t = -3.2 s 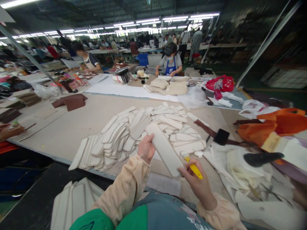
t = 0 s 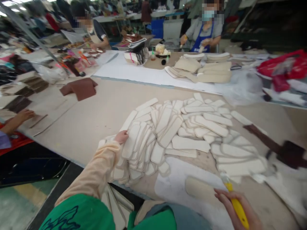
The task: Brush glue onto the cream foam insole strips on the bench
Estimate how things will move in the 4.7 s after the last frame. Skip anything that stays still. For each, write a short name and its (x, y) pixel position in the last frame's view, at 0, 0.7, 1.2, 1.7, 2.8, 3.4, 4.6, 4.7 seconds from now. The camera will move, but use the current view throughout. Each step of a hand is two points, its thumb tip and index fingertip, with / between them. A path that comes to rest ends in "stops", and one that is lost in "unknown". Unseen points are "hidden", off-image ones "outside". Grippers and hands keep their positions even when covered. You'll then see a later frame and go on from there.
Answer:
yellow-handled glue brush: hidden (239, 226) (213, 205) (259, 226) (244, 223) outside (227, 211) (244, 222)

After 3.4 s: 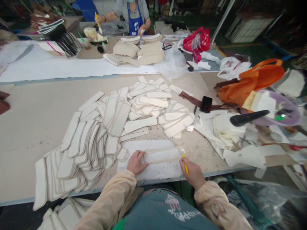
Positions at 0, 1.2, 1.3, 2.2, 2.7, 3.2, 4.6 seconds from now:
yellow-handled glue brush: (185, 163) (166, 161) (175, 162) (193, 166) (203, 157) (200, 167) (184, 153)
cream foam insole strip: (141, 124) (141, 124) (141, 124) (142, 123) (151, 130) (169, 176) (163, 155)
left hand: (147, 164)/(146, 153) (146, 166)/(145, 153) (146, 167)/(145, 153) (133, 130)/(132, 131) (137, 144)/(141, 145) (155, 178)/(153, 179) (146, 158)/(143, 156)
right hand: (182, 163)/(181, 163) (163, 161)/(162, 163) (171, 161)/(170, 163) (188, 168)/(188, 165) (197, 158)/(199, 155) (191, 171)/(197, 166) (178, 155)/(181, 153)

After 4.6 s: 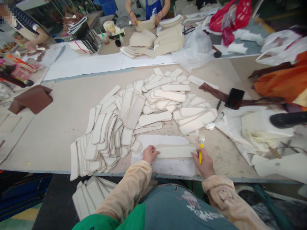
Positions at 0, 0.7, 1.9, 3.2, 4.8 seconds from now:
yellow-handled glue brush: (201, 152) (177, 159) (202, 152) (181, 158) (138, 151)
cream foam insole strip: (176, 151) (173, 151) (171, 155) (151, 141) (88, 155)
beige backing strip: (176, 154) (176, 154) (170, 155) (151, 140) (88, 155)
left hand: (158, 152)/(155, 150) (158, 151)/(155, 149) (172, 148)/(167, 145) (134, 115)/(137, 114) (74, 156)/(81, 145)
right hand: (193, 153)/(196, 151) (175, 163)/(175, 160) (191, 159)/(196, 151) (164, 161)/(174, 155) (130, 160)/(139, 152)

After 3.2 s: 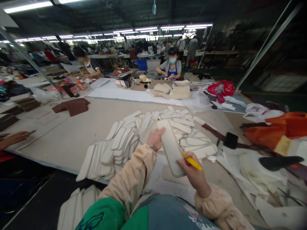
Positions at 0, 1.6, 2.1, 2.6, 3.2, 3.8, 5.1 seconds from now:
yellow-handled glue brush: (191, 161) (160, 155) (175, 159) (189, 162) (193, 181) (176, 174) (185, 181)
cream foam insole strip: (171, 147) (124, 152) (99, 134) (107, 132) (116, 130) stops
beige backing strip: (171, 147) (122, 152) (99, 134) (107, 132) (116, 130) stops
left hand: (167, 127)/(167, 128) (117, 147)/(118, 142) (92, 121)/(93, 122) unknown
right hand: (179, 161)/(186, 160) (153, 160)/(158, 157) unknown

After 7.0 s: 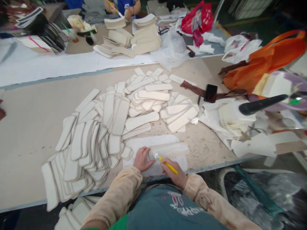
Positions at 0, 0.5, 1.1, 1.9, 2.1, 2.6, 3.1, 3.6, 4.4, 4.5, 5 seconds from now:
yellow-handled glue brush: (166, 164) (163, 163) (170, 159) (198, 164) (196, 162) (203, 166) (210, 169) (196, 155) (191, 152) stops
cream foam insole strip: (142, 120) (142, 120) (142, 120) (144, 119) (143, 118) (152, 123) (176, 173) (170, 152) (169, 152) stops
left hand: (154, 161)/(150, 149) (154, 162)/(150, 149) (154, 162)/(150, 150) (138, 128)/(137, 125) (136, 127)/(135, 127) (139, 133)/(141, 134) (161, 177)/(162, 175) (150, 154)/(147, 153) (151, 155)/(147, 150) stops
right hand: (163, 165)/(160, 167) (161, 163)/(160, 165) (166, 158)/(165, 160) (193, 165)/(192, 162) (192, 164)/(192, 161) unknown

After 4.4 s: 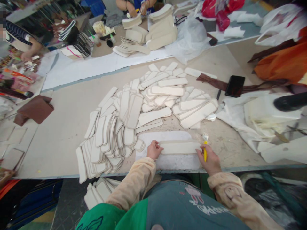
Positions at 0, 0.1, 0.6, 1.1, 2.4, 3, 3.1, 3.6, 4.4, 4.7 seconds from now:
yellow-handled glue brush: (205, 149) (205, 150) (206, 149) (207, 149) (211, 157) (216, 162) (218, 163) (217, 148) (201, 156) (196, 157)
cream foam insole strip: (180, 148) (180, 148) (179, 148) (179, 148) (180, 147) (178, 147) (180, 150) (179, 147) (168, 142) (166, 141)
beige backing strip: (180, 143) (180, 143) (180, 143) (180, 143) (180, 143) (180, 149) (182, 152) (182, 153) (168, 144) (166, 143)
left hand: (162, 149)/(159, 144) (162, 148)/(158, 144) (162, 148)/(159, 144) (162, 147)/(159, 144) (162, 148)/(159, 146) (161, 150)/(159, 148) (162, 150)/(160, 147) (181, 131)/(172, 125) (162, 130)/(159, 121) (156, 130)/(154, 121)
right hand: (199, 150)/(201, 148) (199, 151)/(201, 148) (201, 149)/(202, 147) (201, 149)/(202, 147) (207, 160)/(206, 156) (212, 163)/(210, 159) (213, 164)/(212, 160) (203, 155)/(209, 145) (178, 152)/(190, 149) (176, 153)/(187, 148)

